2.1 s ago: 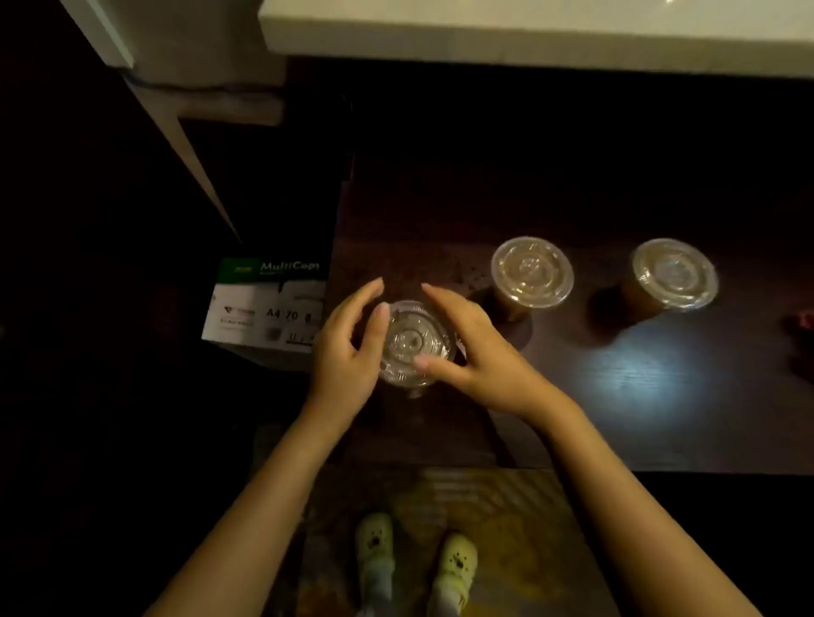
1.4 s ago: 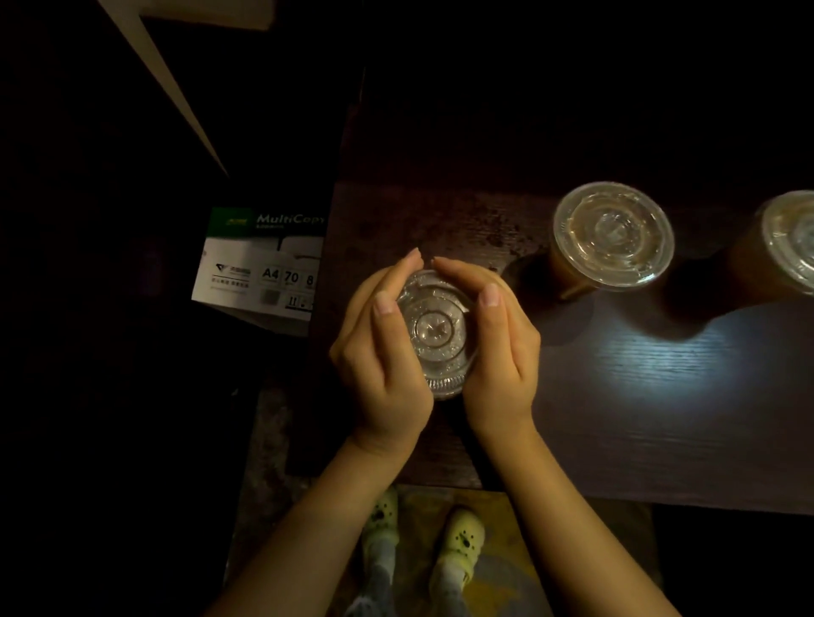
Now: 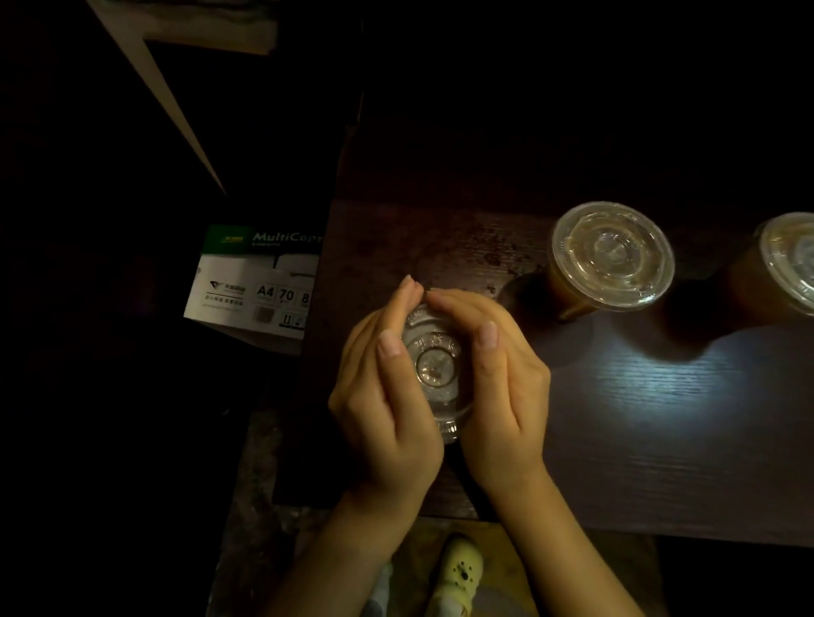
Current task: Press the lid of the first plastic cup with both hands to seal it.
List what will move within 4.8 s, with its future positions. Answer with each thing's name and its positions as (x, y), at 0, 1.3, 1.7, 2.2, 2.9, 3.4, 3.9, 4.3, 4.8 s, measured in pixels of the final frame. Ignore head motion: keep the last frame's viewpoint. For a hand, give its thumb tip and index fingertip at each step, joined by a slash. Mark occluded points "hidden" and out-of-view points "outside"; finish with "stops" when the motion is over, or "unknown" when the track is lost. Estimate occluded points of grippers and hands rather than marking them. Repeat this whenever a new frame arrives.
lidded clear plastic cup of orange drink: (436, 373) (459, 365) (465, 374) (502, 401) (509, 381) (511, 392) (504, 395) (494, 409) (492, 379)
left hand: (385, 329)/(405, 279) (523, 382)/(493, 319) (503, 435)/(463, 273) (473, 442)/(584, 326) (575, 367)/(549, 314) (574, 369)/(590, 309) (558, 443)/(524, 306) (501, 474)/(580, 363) (539, 422)/(527, 323)
right hand: (489, 321)/(438, 293) (429, 400)/(435, 344) (432, 428)/(459, 350) (459, 420)/(493, 333) (473, 422)/(496, 337) (455, 411)/(505, 339) (463, 443)/(507, 372) (467, 447)/(487, 349) (458, 419)/(474, 350)

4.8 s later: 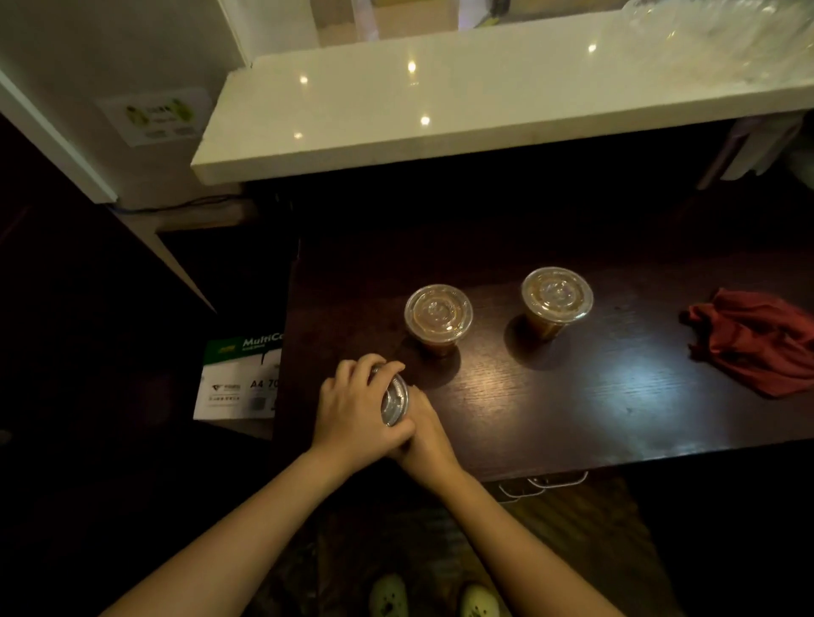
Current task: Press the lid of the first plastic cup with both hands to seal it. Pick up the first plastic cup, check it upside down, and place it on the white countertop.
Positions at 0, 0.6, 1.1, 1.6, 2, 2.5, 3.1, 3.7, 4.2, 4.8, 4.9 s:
lidded clear plastic cup of orange drink: (385, 401) (386, 400) (387, 249) (369, 80) (337, 102) (348, 122) (360, 167) (374, 191) (376, 213) (346, 126) (324, 105)
left hand: (408, 418)/(399, 363) (413, 416)/(405, 354) (430, 246)/(393, 164) outside (335, 24)/(348, 75) (317, 24)/(340, 54) (348, 118)/(342, 101) (375, 160)/(359, 138) (369, 178)/(365, 185) (279, 145)/(370, 146) (263, 139)/(361, 129)
right hand: (371, 430)/(378, 387) (370, 430)/(375, 379) (365, 295)/(391, 241) (435, 112)/(365, 127) (377, 119)/(386, 62) (400, 83)/(374, 109) (385, 113)/(371, 155) (390, 135)/(384, 182) (384, 149)/(386, 193) (295, 75)/(338, 43) (267, 57)/(297, 0)

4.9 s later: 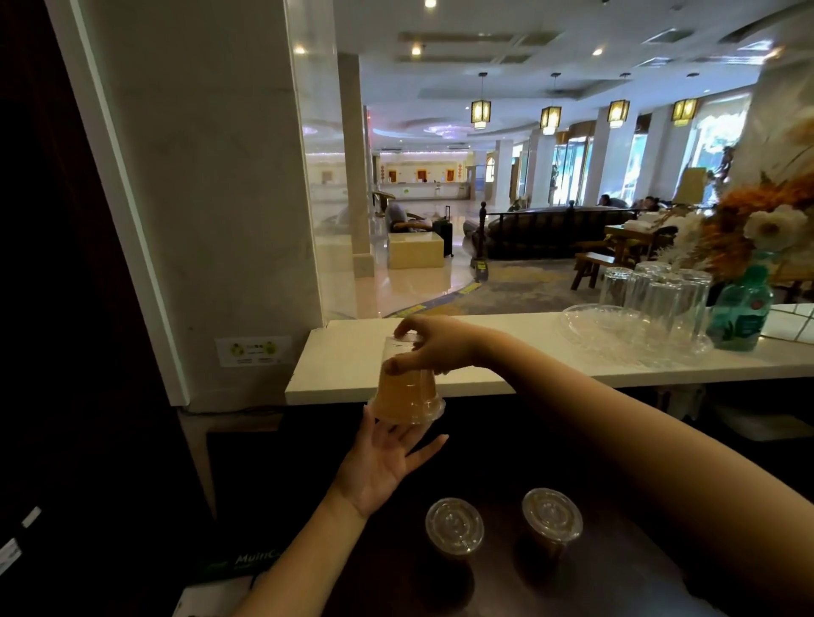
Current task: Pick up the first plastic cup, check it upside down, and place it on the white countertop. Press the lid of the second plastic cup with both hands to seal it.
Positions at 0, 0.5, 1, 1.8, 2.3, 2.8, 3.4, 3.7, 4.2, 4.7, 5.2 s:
lidded clear plastic cup of orange drink: (407, 383) (405, 372) (424, 358) (422, 343) (395, 335) (392, 348) (388, 343) stops
lidded clear plastic cup of brown drink: (454, 536) (454, 536) (454, 536) (454, 536) (454, 536) (454, 536) (454, 536) (454, 536) (453, 536) (447, 546) (427, 577)
left hand: (380, 401)/(419, 391) (387, 394)/(420, 376) (437, 339)/(424, 331) (454, 318)/(416, 329) (412, 319)/(387, 318) (403, 332)/(376, 327) (405, 331)/(385, 317) (421, 357)/(412, 335) (454, 535)/(440, 478) (447, 573)/(437, 504) (432, 545)/(423, 515)
right hand: (385, 362)/(395, 333) (400, 358)/(388, 322) (437, 391)/(435, 350) (419, 359)/(433, 329) (388, 346)/(399, 321) (379, 356)/(391, 330) (404, 363)/(420, 338) (433, 406)/(433, 374) (476, 543)/(463, 483) (459, 568)/(454, 511) (430, 554)/(435, 538)

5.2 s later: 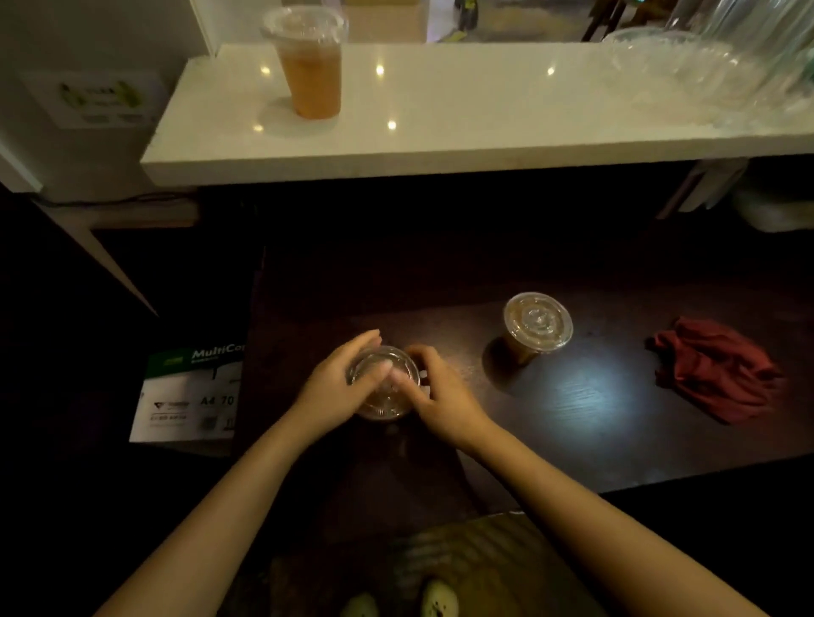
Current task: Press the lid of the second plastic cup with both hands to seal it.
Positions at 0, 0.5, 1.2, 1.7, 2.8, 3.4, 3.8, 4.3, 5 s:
lidded clear plastic cup of brown drink: (385, 387) (385, 388) (384, 391) (376, 398) (393, 397) (388, 399) (389, 394) (386, 411) (380, 407)
left hand: (390, 362)/(380, 327) (347, 353)/(371, 335) (342, 339)/(366, 323) (306, 321)/(337, 317) (428, 398)/(406, 348) (422, 401)/(403, 363) (425, 404)/(394, 336) (409, 433)/(399, 371) (410, 428)/(380, 358)
right hand: (388, 372)/(395, 350) (409, 348)/(381, 341) (421, 373)/(404, 347) (426, 353)/(399, 340) (412, 432)/(401, 394) (381, 426)/(375, 379) (380, 436)/(386, 381) (382, 439)/(378, 384) (372, 451)/(382, 395)

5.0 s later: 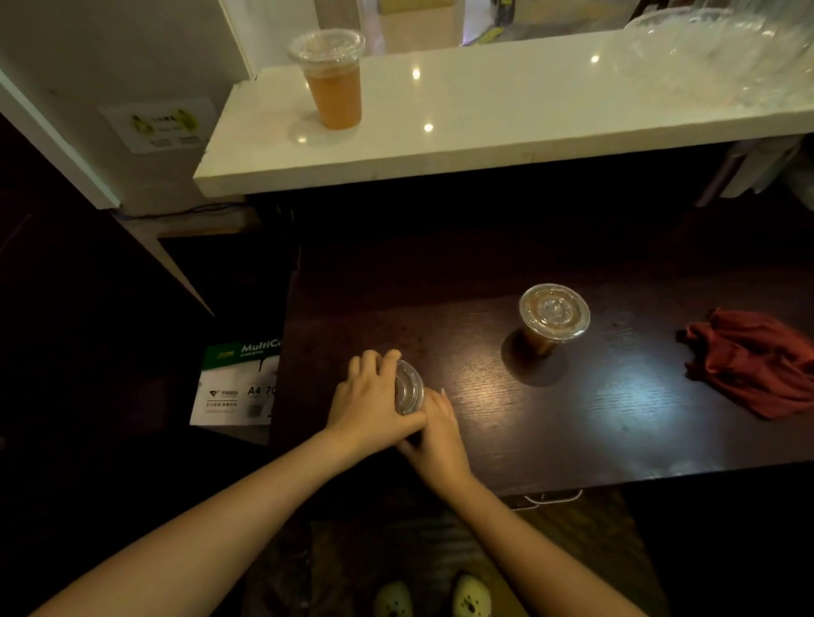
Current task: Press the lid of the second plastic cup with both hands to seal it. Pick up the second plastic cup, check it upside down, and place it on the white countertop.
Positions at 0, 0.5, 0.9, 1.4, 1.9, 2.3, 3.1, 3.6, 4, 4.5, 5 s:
lidded clear plastic cup of brown drink: (399, 392) (404, 396) (405, 400) (402, 364) (410, 217) (367, 134) (341, 159) (344, 187) (351, 199) (373, 185) (281, 7)
left hand: (426, 411)/(400, 347) (430, 424)/(418, 345) (430, 420)/(411, 362) (420, 379)/(412, 317) (431, 220)/(444, 130) (384, 10)/(402, 82) (306, 61)/(352, 110) (321, 154)/(314, 96) (320, 182)/(333, 145) (302, 156)/(369, 205) (242, 68)/(335, 31)
right hand: (393, 432)/(402, 381) (395, 424)/(401, 380) (399, 434)/(405, 393) (392, 407)/(411, 362) (448, 222)/(375, 246) (439, 130)/(401, 151) (382, 117)/(373, 109) (372, 158)/(369, 151) (384, 163)/(369, 168) (374, 126)/(386, 131) outside

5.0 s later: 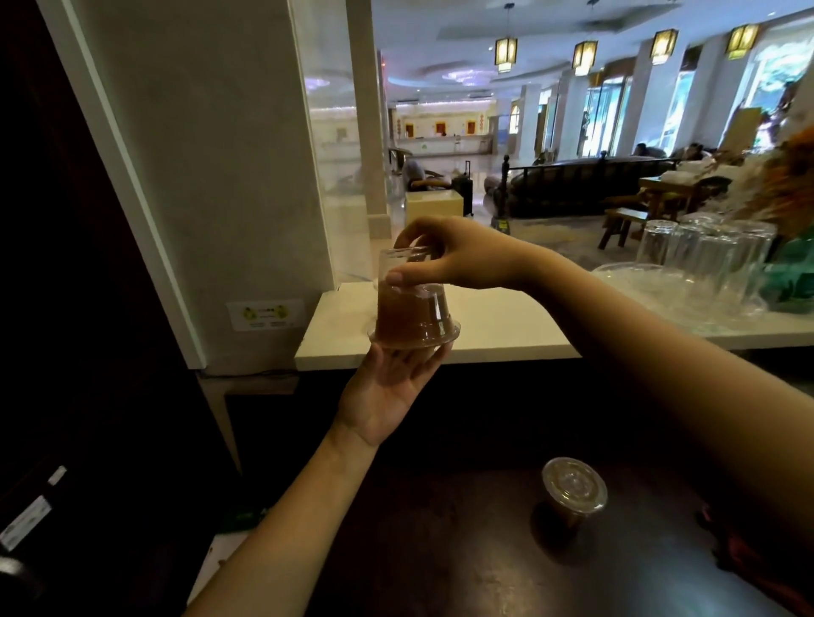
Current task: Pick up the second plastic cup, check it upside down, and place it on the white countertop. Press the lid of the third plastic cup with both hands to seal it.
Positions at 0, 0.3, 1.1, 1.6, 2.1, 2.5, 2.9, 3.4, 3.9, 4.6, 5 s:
lidded clear plastic cup of brown drink: (413, 304) (415, 298) (469, 255) (495, 265) (494, 246) (467, 291) (467, 301) stops
lidded clear plastic cup of amber drink: (571, 495) (571, 495) (571, 495) (571, 495) (571, 495) (571, 495) (571, 495) (571, 495) (571, 495) (573, 491) (553, 501)
left hand: (395, 331)/(430, 307) (397, 332)/(432, 300) (476, 230)/(459, 241) (540, 230)/(494, 235) (525, 228)/(488, 233) (489, 286)/(459, 278) (488, 292)/(455, 283) (490, 285)/(464, 271) (497, 309)/(490, 302) (566, 506)/(548, 443) (549, 517)/(541, 468)
right hand: (389, 269)/(395, 244) (391, 264)/(395, 238) (474, 290)/(471, 246) (478, 285)/(487, 248) (480, 265)/(489, 237) (459, 308)/(466, 284) (457, 316)/(464, 294) (475, 320)/(487, 296) (523, 354)/(529, 335) (591, 511)/(577, 458) (569, 527)/(562, 460)

